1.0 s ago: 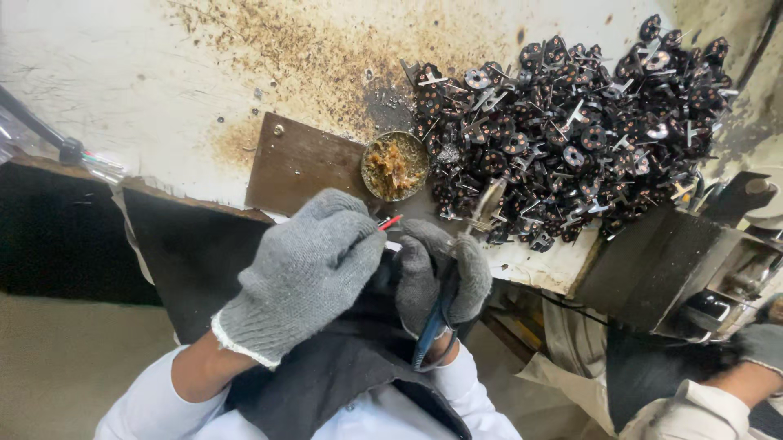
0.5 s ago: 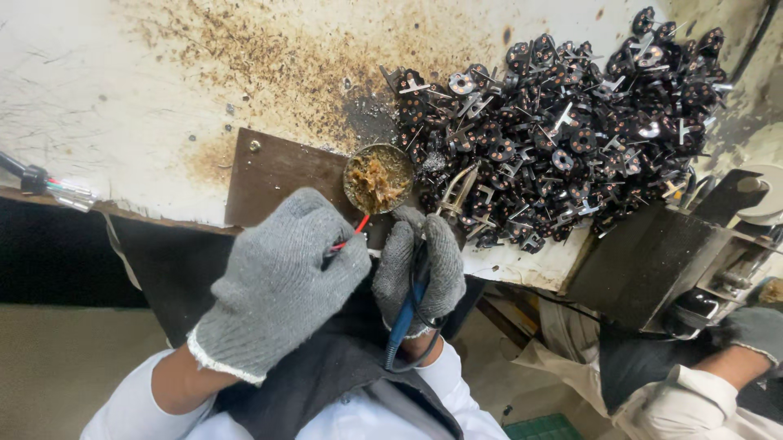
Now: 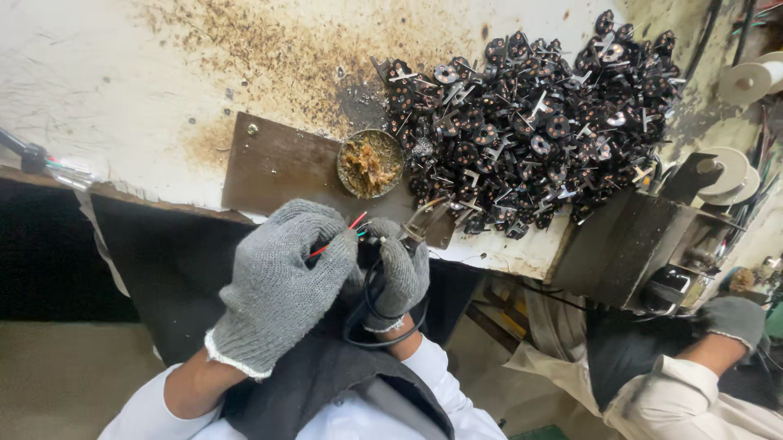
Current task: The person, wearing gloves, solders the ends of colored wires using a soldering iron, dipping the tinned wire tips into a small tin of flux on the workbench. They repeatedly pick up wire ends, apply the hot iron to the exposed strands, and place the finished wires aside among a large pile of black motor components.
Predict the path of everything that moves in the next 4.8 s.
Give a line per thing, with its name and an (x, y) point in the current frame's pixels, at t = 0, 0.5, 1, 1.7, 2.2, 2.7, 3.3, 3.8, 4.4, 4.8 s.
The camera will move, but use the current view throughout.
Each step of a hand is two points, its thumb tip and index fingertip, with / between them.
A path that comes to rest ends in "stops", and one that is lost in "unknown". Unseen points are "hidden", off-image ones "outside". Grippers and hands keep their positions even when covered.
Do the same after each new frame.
blue-handled soldering iron: (394, 263) (390, 272) (422, 269) (420, 336) (415, 308) (439, 308) (421, 308) (411, 288) (435, 277) (439, 262)
black cable with red and green wires: (335, 241) (346, 228) (350, 226) (352, 232) (353, 228) (355, 227) (356, 227) (341, 234) (344, 230) (346, 237)
small round black connector: (371, 232) (354, 220) (356, 219) (354, 223) (357, 220) stops
left hand: (346, 236)/(337, 227) (349, 241)/(338, 231) (352, 240)/(339, 236) (357, 254)/(341, 251) (360, 244)/(344, 238) (359, 245)/(345, 239) (360, 240)/(349, 235) (361, 234)/(342, 234) stops
right hand: (381, 240)/(389, 223) (358, 238)/(372, 239) (396, 262)/(413, 246) (389, 337)/(397, 320) (401, 302)/(404, 277) (406, 298)/(413, 278) (390, 304)/(395, 286) (371, 283)/(379, 265) (401, 270)/(399, 250) (427, 251)/(425, 228)

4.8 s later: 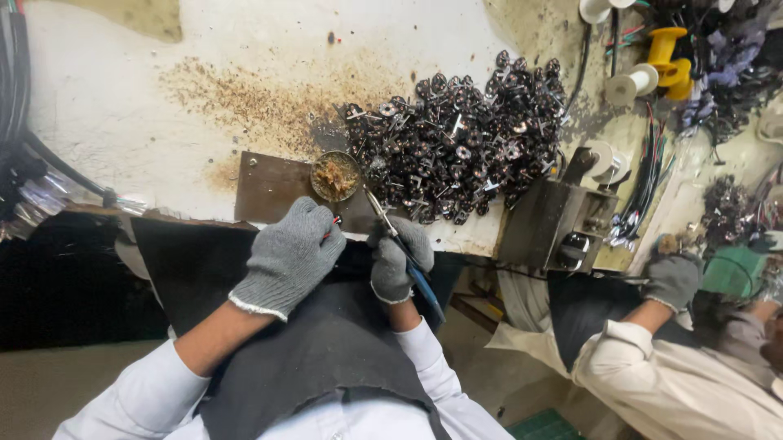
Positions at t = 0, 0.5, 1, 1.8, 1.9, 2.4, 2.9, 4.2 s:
blue-handled soldering iron: (401, 248) (439, 249) (397, 184) (364, 251) (364, 248) (361, 255) (353, 234) (456, 254)
black cable with red and green wires: (327, 235) (296, 230) (295, 226) (300, 239) (298, 238) (265, 267) outside hidden
small round black connector: (336, 220) (304, 217) (304, 213) (309, 224) (309, 223) (298, 233) hidden hidden
left hand: (338, 229)/(323, 234) (312, 224)/(298, 232) (303, 221)/(291, 228) (307, 231)/(295, 238) (307, 232)/(295, 236) (254, 278)/(259, 249) outside (336, 284)/(337, 270)
right hand: (391, 241)/(388, 223) (421, 245)/(441, 223) (391, 157)/(401, 134) (351, 225)/(360, 214) (355, 227)/(358, 216) (344, 245)/(347, 227) (342, 234)/(345, 226) (402, 259)/(408, 245)

